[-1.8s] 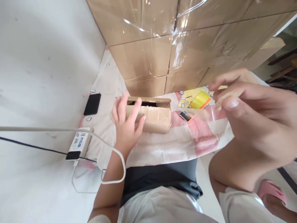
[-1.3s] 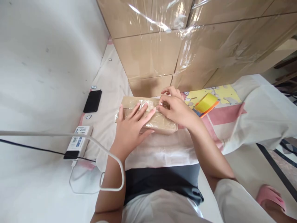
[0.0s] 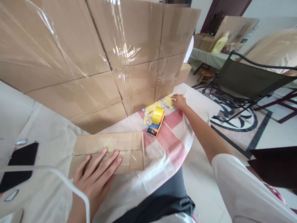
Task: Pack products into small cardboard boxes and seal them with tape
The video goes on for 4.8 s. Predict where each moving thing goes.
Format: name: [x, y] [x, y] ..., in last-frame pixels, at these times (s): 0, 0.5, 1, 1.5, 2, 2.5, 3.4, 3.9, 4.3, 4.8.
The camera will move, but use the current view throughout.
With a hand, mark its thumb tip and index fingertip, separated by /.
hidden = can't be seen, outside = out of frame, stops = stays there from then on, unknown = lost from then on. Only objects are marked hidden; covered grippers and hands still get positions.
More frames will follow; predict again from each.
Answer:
small cardboard box: [110, 154] [110, 147] [111, 146] [112, 142] [118, 139] [119, 139] [120, 138] stops
left hand: [111, 167]/[121, 157] [113, 160]/[121, 150] [114, 159]/[122, 149] [116, 157]/[121, 146] [115, 160]/[122, 145] [117, 160]/[122, 145] [119, 158]/[123, 144] stops
right hand: [173, 99]/[171, 99] [164, 99]/[162, 99] [163, 100]/[163, 101] [166, 116]/[166, 120] [155, 146]/[155, 141] [152, 145]/[152, 139] [146, 146]/[151, 140] [150, 139]/[150, 138] [151, 141]/[145, 138] [149, 139]/[146, 142]

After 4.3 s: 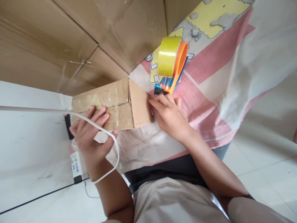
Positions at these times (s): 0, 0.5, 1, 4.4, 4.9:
small white sticker: [152, 112] [149, 110] [144, 106] hidden hidden
right hand: [158, 107]/[150, 104] [154, 105]/[151, 110] [149, 114]/[142, 112] unknown

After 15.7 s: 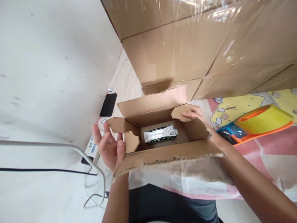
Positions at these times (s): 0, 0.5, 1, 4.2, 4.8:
small cardboard box: [162, 133] [163, 142] [163, 144] [159, 132] [159, 132]
strip of clear tape: hidden hidden hidden [156, 176] [148, 218]
left hand: [123, 141]/[113, 132] [121, 154]/[121, 136] [131, 175]/[124, 140] [150, 178]/[155, 187] [161, 200]/[161, 210]

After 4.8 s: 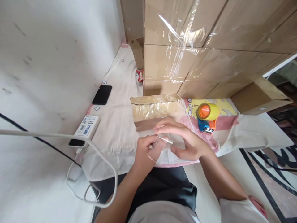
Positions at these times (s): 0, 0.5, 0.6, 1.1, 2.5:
strip of clear tape: [159, 146] [166, 131] [165, 133] [183, 114] [158, 107]
left hand: [166, 137]/[163, 150] [162, 138]/[161, 150] [164, 142]/[161, 152] [159, 136]/[161, 136] [157, 121]/[147, 123]
right hand: [170, 149]/[156, 135] [170, 125]/[166, 127] [171, 124]/[168, 127] [197, 85]/[194, 95] [156, 95]/[156, 91]

